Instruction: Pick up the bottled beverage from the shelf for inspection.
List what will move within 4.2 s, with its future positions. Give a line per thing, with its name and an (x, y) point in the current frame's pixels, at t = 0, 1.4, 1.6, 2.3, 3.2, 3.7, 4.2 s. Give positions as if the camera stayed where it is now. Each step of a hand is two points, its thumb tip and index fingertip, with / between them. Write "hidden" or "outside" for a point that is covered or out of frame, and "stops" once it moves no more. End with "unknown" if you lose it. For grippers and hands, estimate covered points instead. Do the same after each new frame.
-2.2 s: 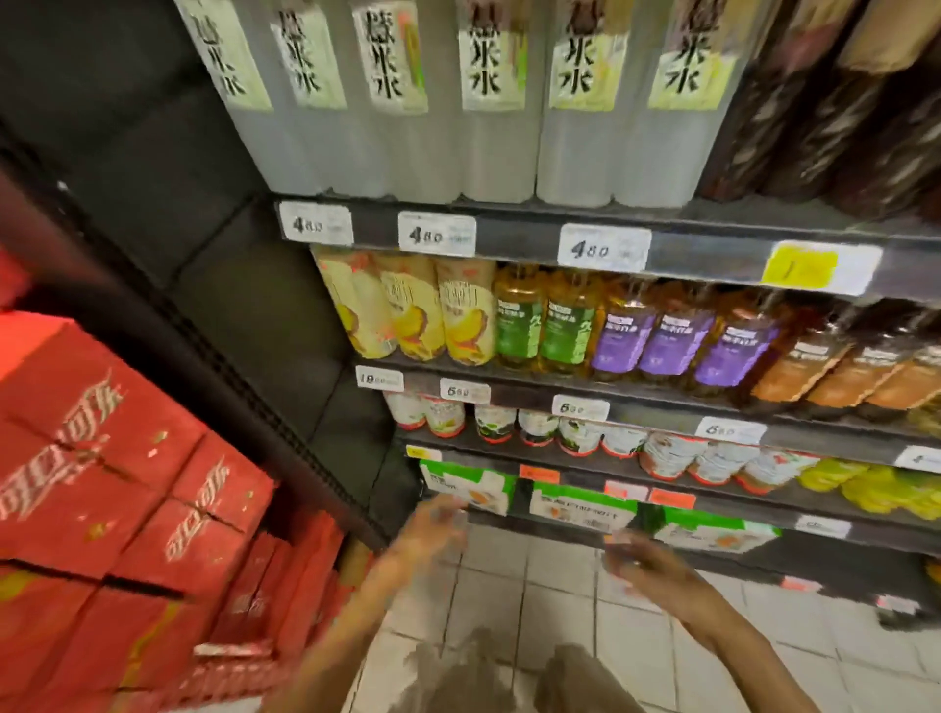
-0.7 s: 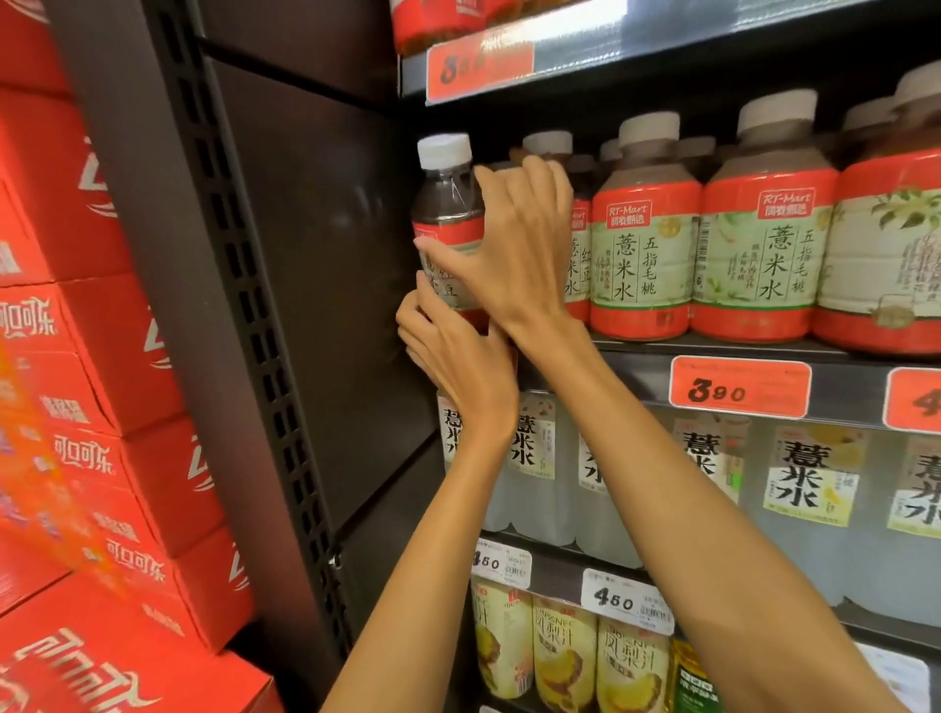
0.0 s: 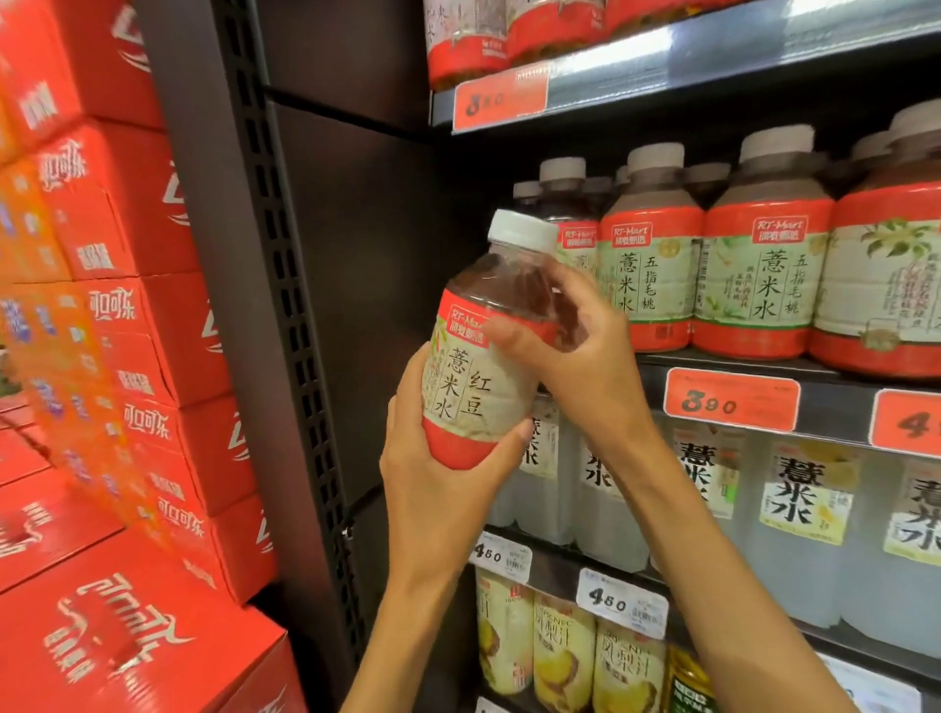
red bean barley drink bottle: (490, 341) (509, 434) (495, 440) (520, 472) (515, 485) (496, 496) (509, 480)
left hand: (539, 425)/(454, 333) (527, 531)/(511, 466) (514, 543)/(514, 476) (540, 543)/(545, 496) (546, 579)/(565, 518) (445, 527)/(558, 515) (499, 566)/(545, 495)
right hand: (477, 326)/(506, 261) (508, 317)/(476, 342) (482, 325)/(460, 348) (484, 344)/(481, 380) (482, 364)/(461, 384) (452, 382)/(434, 417) (472, 357)/(451, 381)

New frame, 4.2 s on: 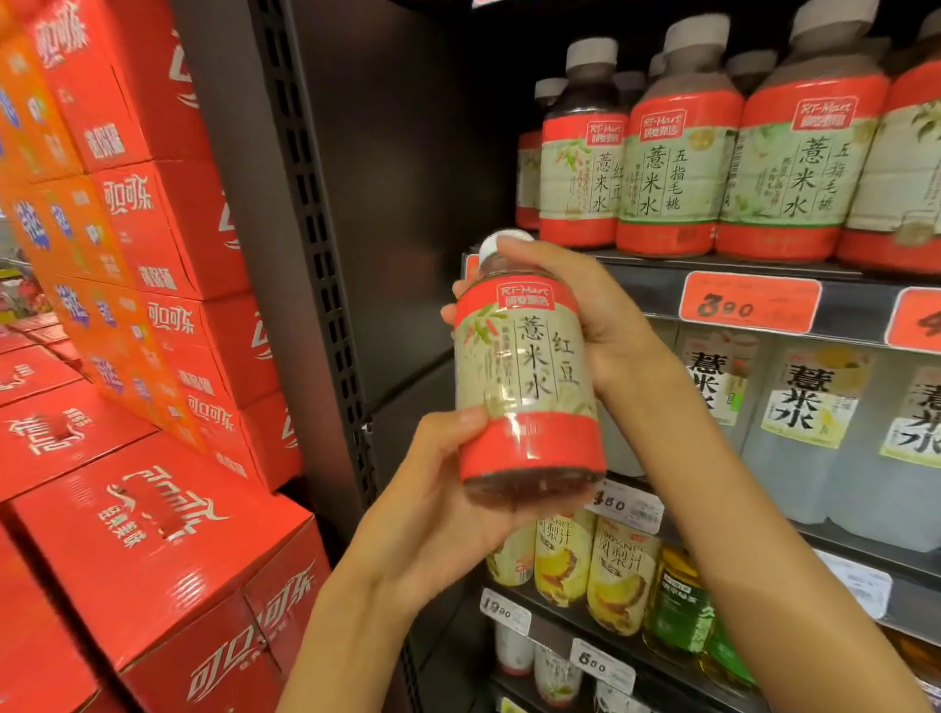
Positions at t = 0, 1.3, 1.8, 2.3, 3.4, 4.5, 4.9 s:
red bean barley drink bottle: (523, 368) (536, 342) (537, 334) (491, 260) (508, 154) stops
red bean barley drink bottle: (584, 147) (584, 147) (584, 147) (584, 147) (584, 147) (554, 143) (556, 255)
left hand: (516, 418)/(557, 381) (573, 432)/(542, 365) (546, 409)/(536, 368) (535, 351)/(483, 290) (541, 212)/(447, 163) (594, 239)/(512, 172) (606, 354)/(553, 292)
right hand: (490, 246)/(469, 273) (509, 222)/(499, 258) (540, 207)/(500, 235) (507, 145)/(481, 176) (572, 47)/(592, 10) (546, 34)/(575, 10) (544, 147)/(571, 128)

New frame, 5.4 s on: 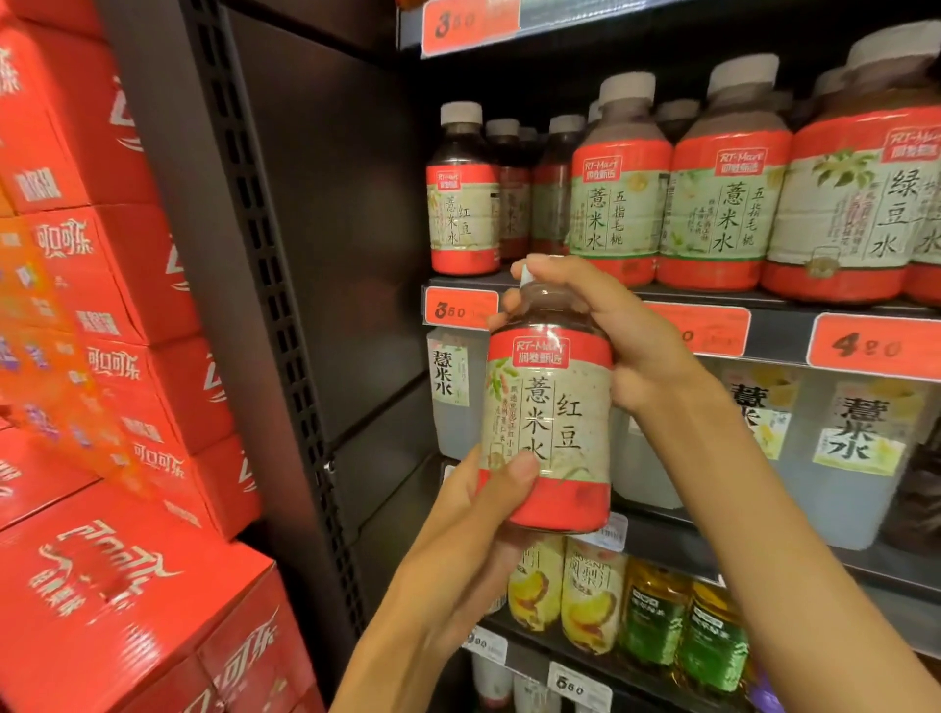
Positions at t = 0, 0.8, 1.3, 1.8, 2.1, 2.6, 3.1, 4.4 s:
red bean barley drink bottle: (547, 400) (553, 428) (554, 441) (553, 457) (561, 418) (562, 414) (565, 393) (590, 420)
left hand: (560, 465)/(553, 427) (558, 496)/(540, 439) (537, 469)/(610, 481) (543, 473)/(626, 503) (519, 457)/(559, 439) (551, 477)/(585, 452) (618, 509)/(558, 401) (594, 485)/(587, 441)
right hand: (515, 267)/(508, 283) (528, 287)/(512, 318) (550, 302)/(530, 323) (524, 342)/(526, 365) (544, 287)/(547, 299) (559, 305)/(530, 303) (542, 333)/(537, 288) (558, 293)/(539, 322)

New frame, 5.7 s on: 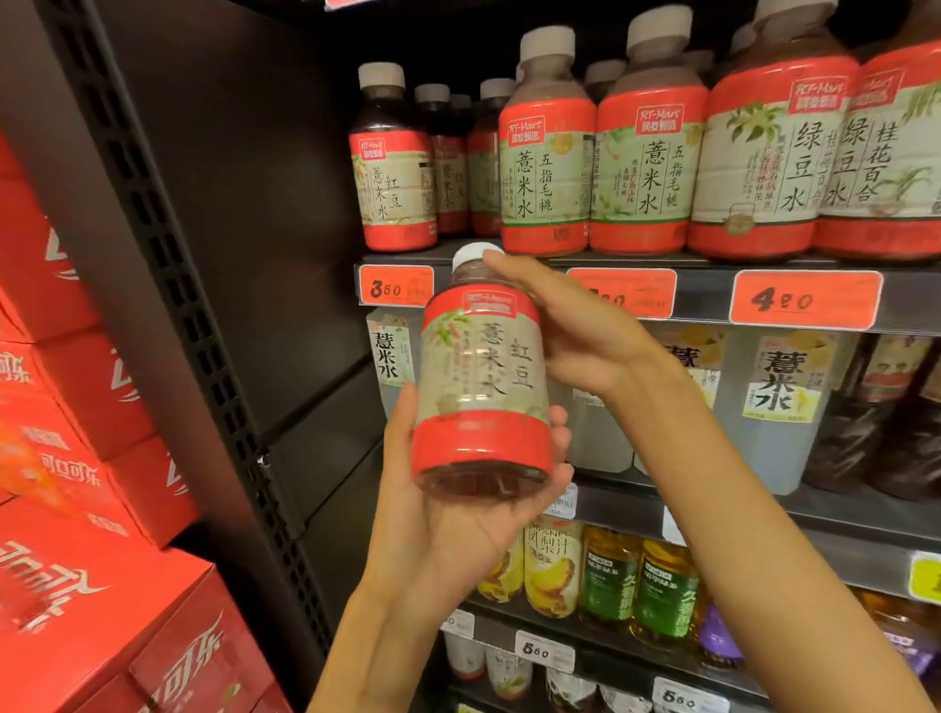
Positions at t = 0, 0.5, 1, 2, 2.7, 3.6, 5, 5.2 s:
red bean barley drink bottle: (482, 375) (498, 383) (482, 377) (471, 328) (444, 162) (459, 154) stops
pale barley drink bottle with green and red label: (547, 147) (547, 147) (547, 147) (547, 147) (547, 147) (547, 147) (561, 368) (546, 378)
left hand: (445, 379)/(551, 395) (443, 396)/(535, 393) (464, 408)/(529, 373) (511, 421)/(463, 341) (481, 226)/(443, 193) (489, 216)/(420, 181) (587, 480)/(562, 397) (572, 461)/(551, 377)
right hand: (471, 257)/(456, 278) (449, 265)/(446, 297) (438, 282)/(433, 299) (440, 355)/(443, 192) (395, 107)/(452, 19) (505, 100)/(528, 46) (556, 204)/(520, 246) (532, 217)/(510, 269)

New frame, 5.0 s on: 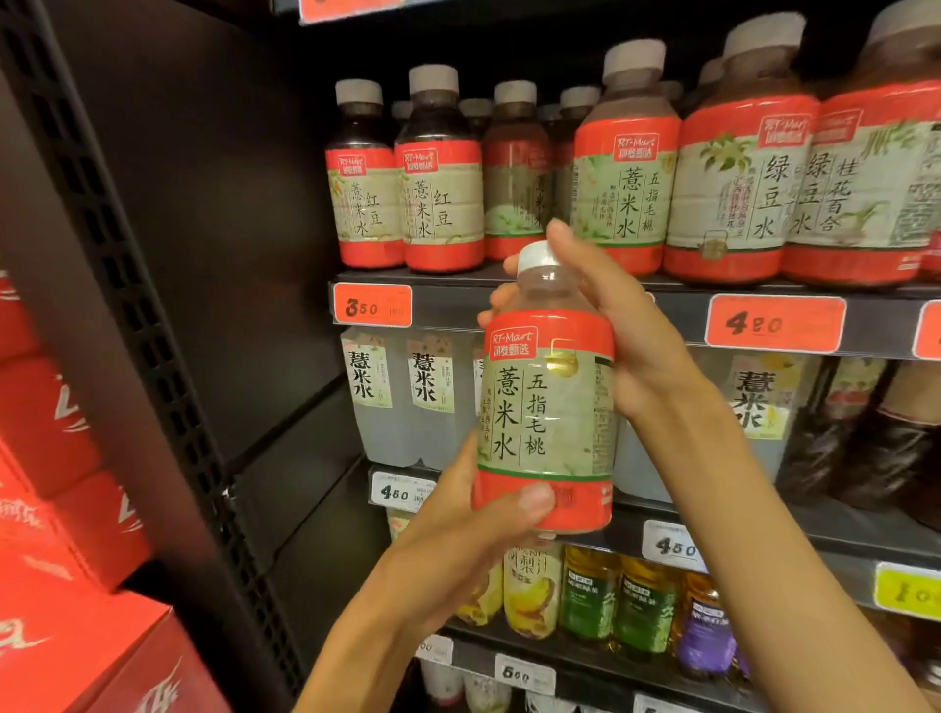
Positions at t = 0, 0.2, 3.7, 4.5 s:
pale barley drink bottle with green and red label: (545, 394) (531, 405) (494, 418) (519, 379)
left hand: (577, 515)/(545, 422) (561, 493)/(534, 402) (538, 493)/(486, 381) (554, 525)/(498, 399)
right hand: (539, 229)/(503, 269) (515, 241)/(493, 293) (447, 453)/(441, 393) (490, 225)/(481, 250)

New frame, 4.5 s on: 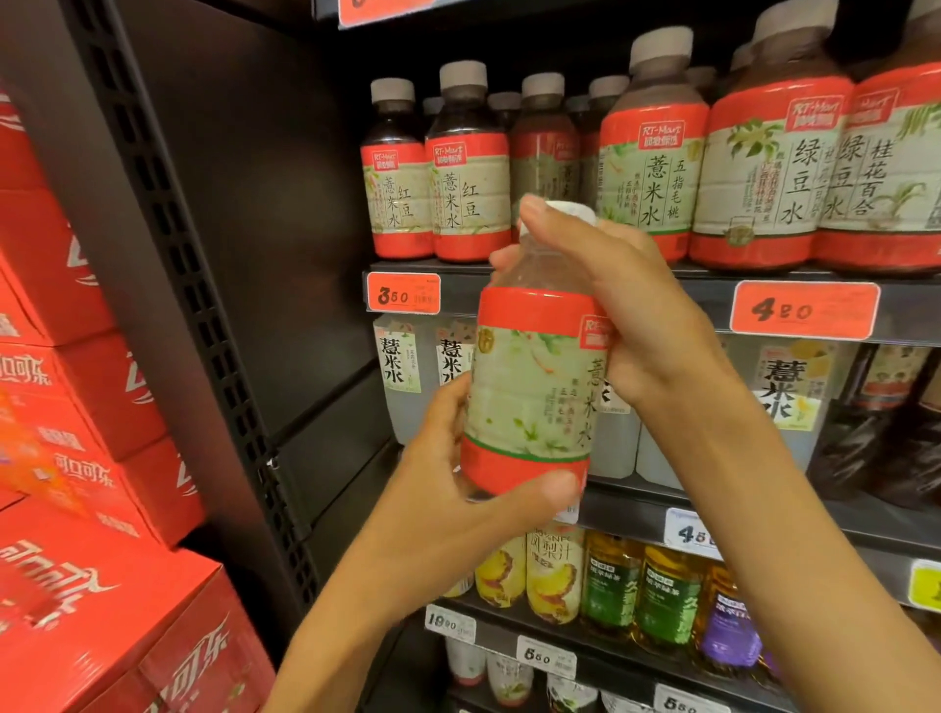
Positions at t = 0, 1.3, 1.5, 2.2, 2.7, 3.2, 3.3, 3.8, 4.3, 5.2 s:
pale barley drink bottle with green and red label: (538, 357) (513, 360) (513, 350) (528, 362) (517, 322) (505, 281) (510, 291) (489, 314) (513, 362) (520, 227)
left hand: (568, 492)/(519, 378) (493, 396)/(568, 387) (513, 411)/(528, 377) (510, 413)/(550, 379) unknown
right hand: (514, 213)/(505, 237) (485, 219)/(453, 257) (476, 214)/(466, 260) (487, 196)/(468, 253) unknown

